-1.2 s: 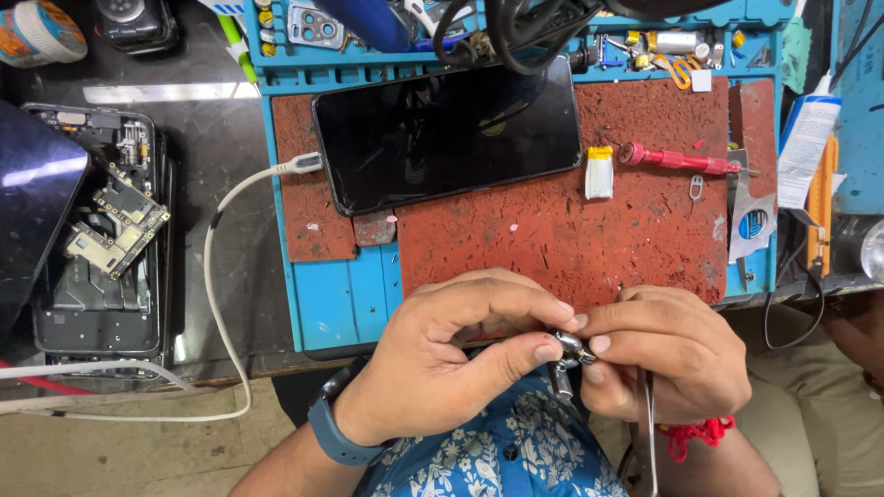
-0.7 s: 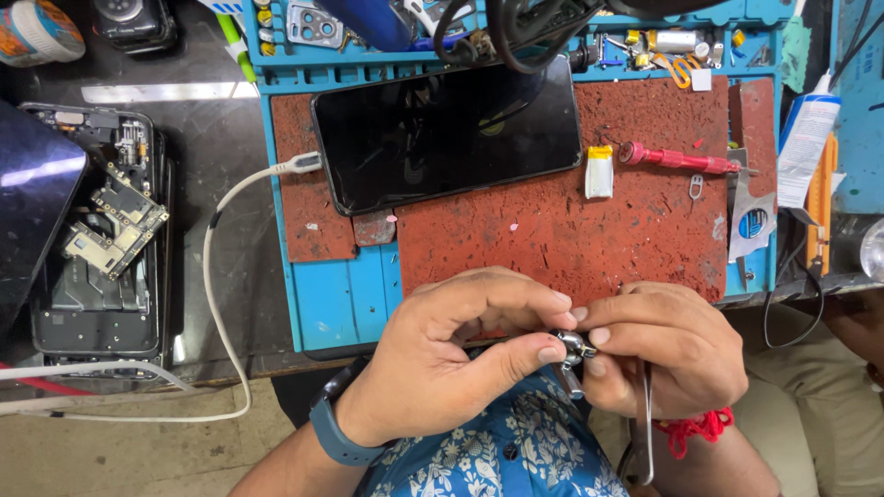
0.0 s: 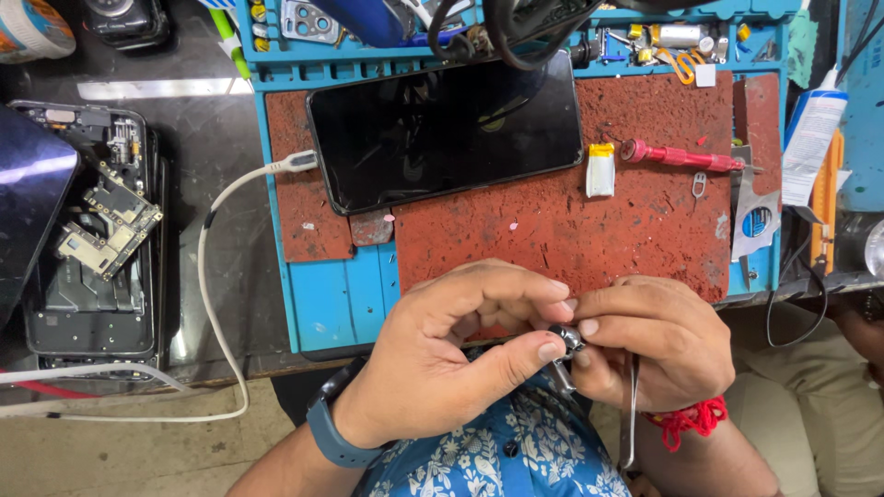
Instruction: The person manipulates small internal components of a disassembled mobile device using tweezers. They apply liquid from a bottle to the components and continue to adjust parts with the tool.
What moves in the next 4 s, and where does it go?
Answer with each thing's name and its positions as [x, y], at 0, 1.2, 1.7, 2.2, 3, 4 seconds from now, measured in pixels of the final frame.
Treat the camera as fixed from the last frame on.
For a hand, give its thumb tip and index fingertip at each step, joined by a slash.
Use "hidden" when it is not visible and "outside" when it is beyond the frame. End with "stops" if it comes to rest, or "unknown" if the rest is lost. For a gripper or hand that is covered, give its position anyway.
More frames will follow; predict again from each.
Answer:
small black and chrome earbud: [565, 349] [551, 339] [554, 344] [556, 345] [570, 350] [565, 325]
metal tweezers: [634, 387] [639, 390] [652, 396] [655, 397] [655, 390] hidden
left hand: [545, 349]/[560, 300] [536, 358]/[549, 268] [540, 352]/[563, 278] [538, 349]/[561, 276] [547, 356]/[554, 274] [549, 327]/[551, 261]
right hand: [570, 336]/[592, 316] [561, 345]/[586, 316] [565, 351]/[591, 319] [578, 339]/[597, 316] [581, 334]/[598, 312] [657, 334]/[632, 301]

